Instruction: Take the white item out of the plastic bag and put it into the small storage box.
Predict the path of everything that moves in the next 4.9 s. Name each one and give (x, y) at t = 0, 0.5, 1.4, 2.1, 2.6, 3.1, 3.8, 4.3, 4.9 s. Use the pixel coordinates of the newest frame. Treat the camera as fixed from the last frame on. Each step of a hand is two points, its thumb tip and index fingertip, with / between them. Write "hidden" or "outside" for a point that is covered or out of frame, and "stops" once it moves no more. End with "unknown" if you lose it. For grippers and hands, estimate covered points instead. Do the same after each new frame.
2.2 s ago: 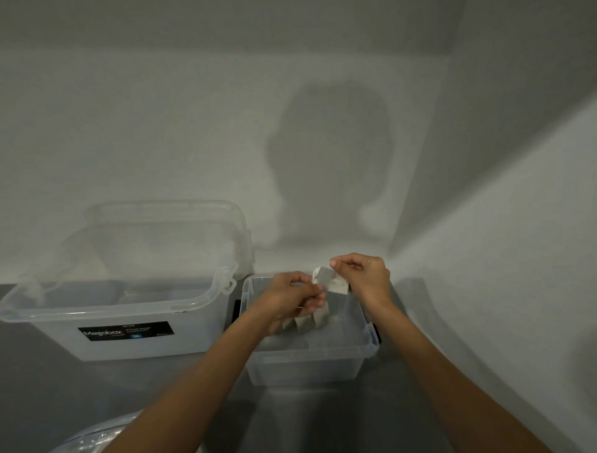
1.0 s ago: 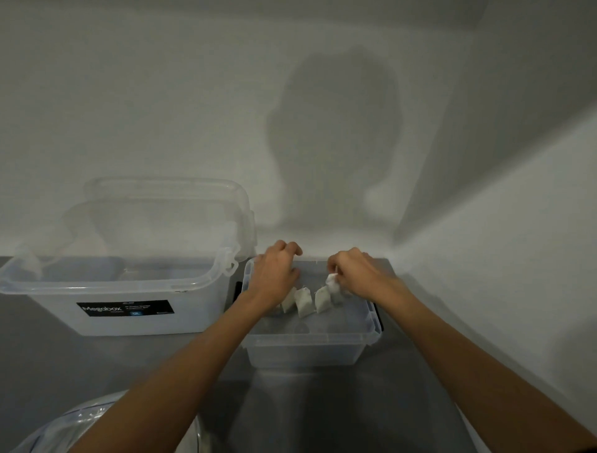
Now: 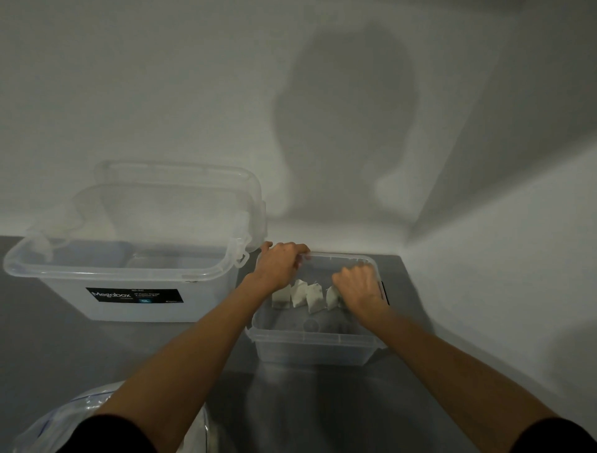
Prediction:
white sachet: hidden hidden hidden (103, 404) (89, 410) (64, 403) (151, 333) (306, 297) (351, 303)
white sachet: hidden hidden hidden hidden hidden (154, 402) (193, 326) (357, 267) (390, 276)
white sachet: hidden hidden hidden hidden hidden (153, 414) (199, 362) (360, 290) (394, 297)
left hand: (295, 258)/(309, 252) (299, 263)/(308, 237) (89, 395)/(102, 407) (64, 398)/(91, 366) (74, 397)/(83, 394) (66, 376)/(66, 367) (153, 320)/(166, 317) (308, 283)/(309, 284) (349, 295)/(349, 300)
right hand: (352, 284)/(350, 287) (358, 279)/(351, 280) (133, 380)/(125, 386) (112, 401)/(102, 414) (148, 440)/(156, 439) (165, 410)/(159, 399) (194, 343)/(194, 323) (363, 274)/(359, 264) (399, 283)/(395, 274)

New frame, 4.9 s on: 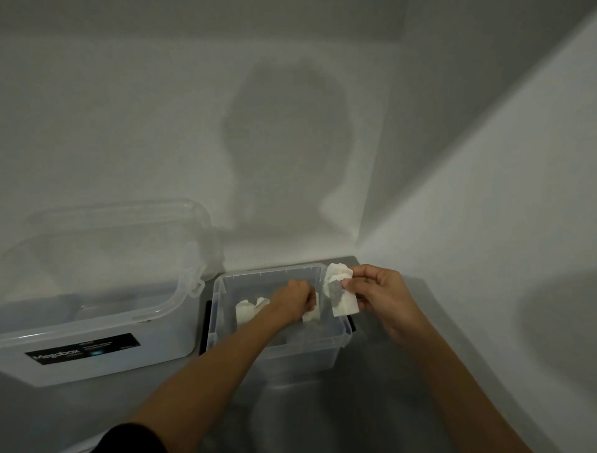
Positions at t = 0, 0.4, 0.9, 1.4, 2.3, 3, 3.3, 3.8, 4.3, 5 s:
white sachet: (336, 277) (338, 278) (330, 274) (298, 271) (292, 278) (281, 269) (268, 277) (276, 283) (274, 299) (272, 315)
white sachet: (342, 296) (345, 297) (335, 291) (325, 286) (305, 299) (297, 293) (300, 280) (294, 275) (285, 264) (296, 312)
left hand: (308, 302)/(309, 307) (312, 293)/(311, 291) (313, 265)/(316, 266) (293, 266)/(295, 264) (276, 276)/(287, 274) (269, 262)/(272, 264) (265, 267)/(266, 271) (274, 276)/(283, 278) (290, 277)/(283, 278) (273, 308)/(274, 304)
right hand: (344, 282)/(340, 275) (346, 283)/(342, 277) (337, 280)/(332, 274) (326, 278)/(320, 274) (297, 272)/(286, 285) (304, 276)/(295, 274) (320, 279)/(301, 266) (303, 263)/(297, 251) (291, 252)/(289, 251) (301, 298)/(298, 304)

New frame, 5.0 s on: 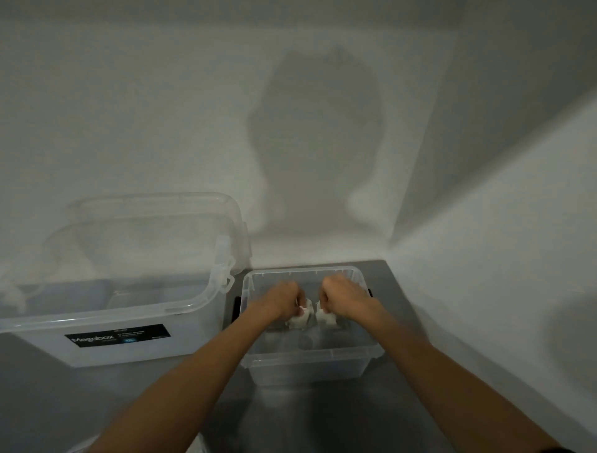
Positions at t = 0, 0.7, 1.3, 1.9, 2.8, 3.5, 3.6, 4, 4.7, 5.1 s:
white sachet: (326, 316) (322, 317) (322, 316) (307, 325) stops
white sachet: hidden hidden hidden hidden hidden outside outside outside (60, 452) (65, 436)
white sachet: hidden hidden hidden hidden hidden (78, 451) (88, 444) (106, 451) outside (87, 438)
left hand: (302, 309)/(302, 304) (300, 300)/(302, 295) (303, 293)/(300, 286) (218, 318)/(223, 312) outside outside/(51, 431) outside/(56, 430) outside (34, 430)/(34, 426) (58, 424)/(69, 423)
right hand: (330, 301)/(327, 307) (331, 295)/(325, 292) (335, 289)/(329, 290) (239, 302)/(236, 307) outside/(99, 437) (67, 436)/(80, 434) (82, 429)/(92, 426) (105, 437)/(105, 436) (121, 445)/(94, 423) (64, 445)/(71, 432)

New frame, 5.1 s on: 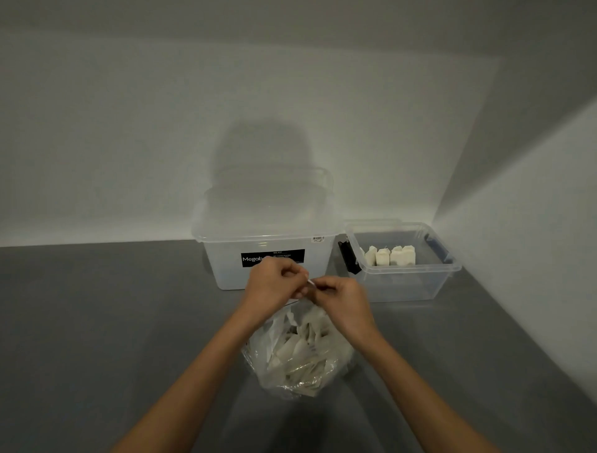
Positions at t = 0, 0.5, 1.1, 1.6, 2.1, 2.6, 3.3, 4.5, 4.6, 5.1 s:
white sachet: (308, 280) (304, 280) (310, 257) (309, 284) (366, 226) (391, 238) (375, 255) (363, 257) stops
white sachet: (314, 286) (319, 304) (324, 276) (331, 275) (404, 232) (408, 243) (378, 259) stops
left hand: (304, 273)/(308, 274) (305, 268)/(306, 269) (313, 273)/(312, 257) (327, 272)/(324, 272) (360, 219)/(363, 215) (386, 228)/(386, 229) (365, 238)/(363, 238) (381, 221)/(376, 217) (361, 231)/(357, 227) (283, 315)/(285, 318)
right hand: (303, 289)/(301, 285) (311, 290)/(310, 280) (323, 267)/(321, 265) (332, 246)/(331, 247) (403, 220)/(398, 213) (407, 230)/(400, 233) (380, 244)/(375, 246) (385, 200)/(379, 203) (369, 212)/(363, 215) (307, 330)/(290, 332)

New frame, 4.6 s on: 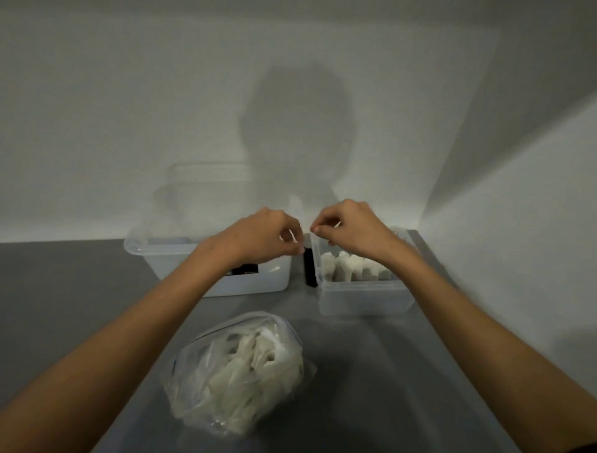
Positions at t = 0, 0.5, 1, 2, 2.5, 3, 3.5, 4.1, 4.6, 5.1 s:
white sachet: hidden hidden hidden (235, 299) (260, 307) (271, 308) (327, 254) (342, 253) hidden hidden
white sachet: hidden hidden (236, 347) (263, 296) (265, 307) (276, 308) (368, 228) (364, 253) (345, 276) (342, 275)
left hand: (305, 249)/(303, 242) (215, 341)/(218, 344) (214, 336)/(222, 335) (220, 301)/(226, 289) (238, 308)/(247, 300) (255, 317)/(262, 307) (315, 247)/(319, 243) (350, 238)/(348, 237) (331, 250)/(330, 252) (326, 256)/(327, 255)
right hand: (316, 225)/(311, 228) (243, 357)/(226, 358) (233, 343)/(236, 344) (265, 292)/(262, 283) (248, 301)/(252, 282) (263, 283)/(268, 283) (373, 209)/(374, 216) (374, 240)/(368, 242) (354, 259)/(351, 264) (354, 258)/(349, 257)

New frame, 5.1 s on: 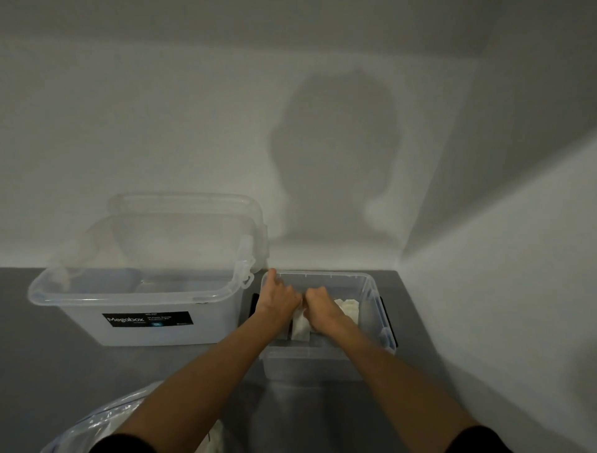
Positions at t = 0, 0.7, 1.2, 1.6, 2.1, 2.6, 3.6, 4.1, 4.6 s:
white sachet: (300, 326) (265, 335) (265, 335) (265, 335) (265, 335) hidden hidden hidden hidden
white sachet: hidden hidden hidden (127, 418) (95, 436) (111, 413) (311, 316) (319, 324) (317, 323)
white sachet: hidden hidden hidden hidden (154, 443) (151, 414) (335, 312) (335, 325) (334, 322)
left hand: (280, 305)/(281, 302) (183, 361)/(193, 351) (116, 451)/(135, 448) (133, 430)/(122, 431) (98, 423)/(99, 440) (111, 398)/(118, 404) (308, 299)/(313, 298) (311, 311)/(313, 309) (307, 308)/(307, 301)
right hand: (312, 308)/(308, 305) (199, 309)/(198, 309) (169, 435)/(162, 441) (132, 409)/(129, 407) (168, 443)/(173, 442) (162, 394)/(163, 395) (346, 293)/(335, 295) (347, 310)/(339, 314) (346, 310)/(340, 306)

